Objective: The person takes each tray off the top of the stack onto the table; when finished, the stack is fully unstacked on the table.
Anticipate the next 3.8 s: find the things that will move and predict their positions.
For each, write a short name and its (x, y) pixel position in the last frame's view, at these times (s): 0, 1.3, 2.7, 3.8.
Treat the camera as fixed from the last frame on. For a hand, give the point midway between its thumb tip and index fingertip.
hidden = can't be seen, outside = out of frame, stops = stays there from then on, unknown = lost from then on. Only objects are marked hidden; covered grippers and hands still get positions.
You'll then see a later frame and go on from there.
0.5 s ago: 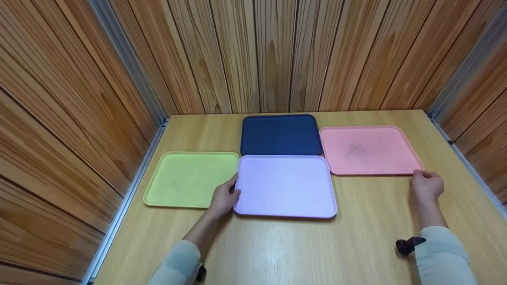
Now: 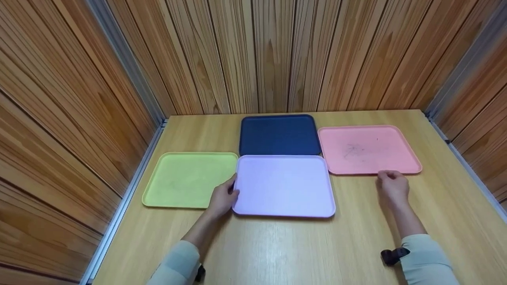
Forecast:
light purple tray: (284, 185) (283, 185) (288, 187) (319, 199)
right hand: (382, 173) (331, 189) (337, 187) (370, 196)

